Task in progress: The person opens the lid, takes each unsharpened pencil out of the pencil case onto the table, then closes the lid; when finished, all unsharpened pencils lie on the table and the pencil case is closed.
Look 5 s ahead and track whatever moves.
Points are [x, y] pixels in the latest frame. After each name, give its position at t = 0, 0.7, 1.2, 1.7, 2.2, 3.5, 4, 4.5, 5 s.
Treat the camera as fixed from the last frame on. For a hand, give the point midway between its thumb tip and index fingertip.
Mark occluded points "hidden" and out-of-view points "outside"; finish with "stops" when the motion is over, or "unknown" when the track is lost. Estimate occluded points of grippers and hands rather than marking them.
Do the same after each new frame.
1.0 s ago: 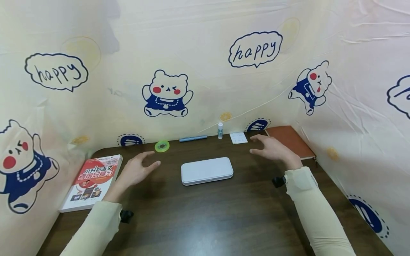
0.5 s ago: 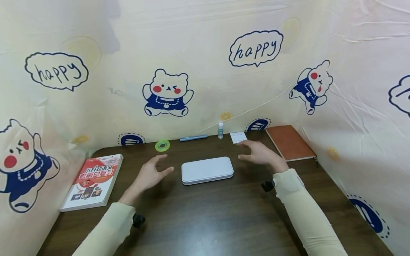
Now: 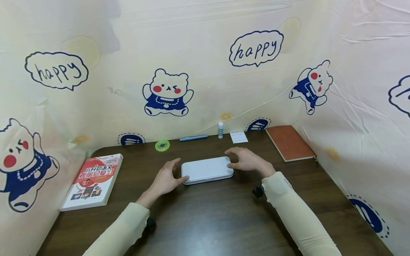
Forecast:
left hand: [177, 168] [186, 171] [188, 171] [188, 171] [188, 171] [188, 171] [185, 169] [179, 170] [177, 169]
right hand: [220, 160] [207, 169] [203, 171] [202, 171] [202, 171] [202, 170] [204, 168] [208, 160] [215, 149]

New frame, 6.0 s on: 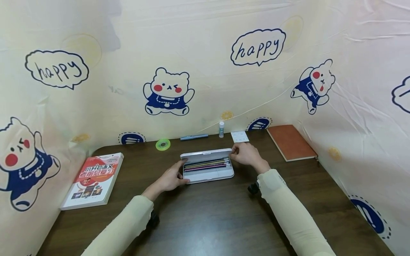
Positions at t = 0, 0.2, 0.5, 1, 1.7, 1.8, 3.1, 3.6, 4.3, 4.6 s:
dark green pencil: hidden hidden hidden hidden hidden hidden [241, 156] [249, 160] stops
right hand: [224, 155] [225, 157] [220, 163] [216, 167] [213, 166] [214, 166] [251, 155] [260, 158] [258, 159] [252, 156]

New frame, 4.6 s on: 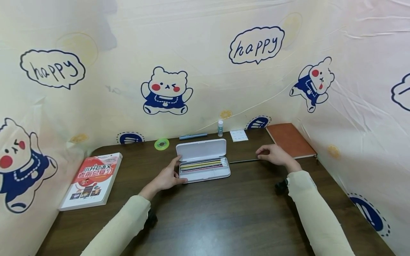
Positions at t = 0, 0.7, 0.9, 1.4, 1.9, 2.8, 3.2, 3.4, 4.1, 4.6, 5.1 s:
red striped pencil: hidden hidden hidden [201, 170] [201, 170] [206, 164] [216, 162] [225, 160] [248, 160] [250, 162] [250, 163]
right hand: [251, 155] [225, 159] [219, 161] [213, 166] [213, 168] [217, 163] [227, 159] [233, 158] [257, 159] stops

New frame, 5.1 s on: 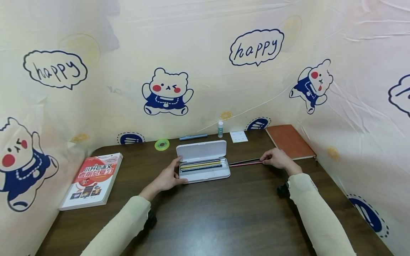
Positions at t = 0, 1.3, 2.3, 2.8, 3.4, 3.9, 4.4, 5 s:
dark blue striped pencil: hidden hidden hidden [201, 165] [202, 164] [213, 162] [231, 163] [248, 163]
right hand: [256, 162] [221, 162] [212, 167] [211, 168] [213, 166] [222, 163] [239, 160] [256, 162]

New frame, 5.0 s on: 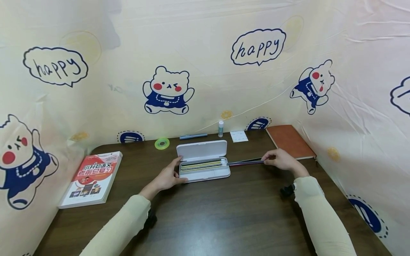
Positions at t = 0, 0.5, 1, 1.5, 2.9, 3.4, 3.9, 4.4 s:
right hand: [257, 162] [259, 163] [257, 163] [251, 160] [213, 167] stops

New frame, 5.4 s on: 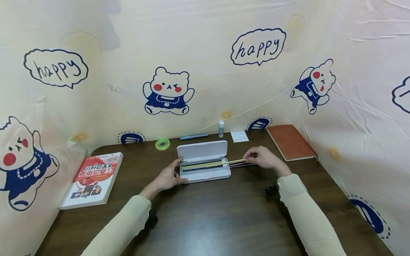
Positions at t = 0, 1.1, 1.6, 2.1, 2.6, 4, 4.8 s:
yellow striped pencil: [230, 163] [251, 166] stops
right hand: [238, 160] [260, 165] [259, 165] [252, 161] [236, 159] [214, 167] [216, 166]

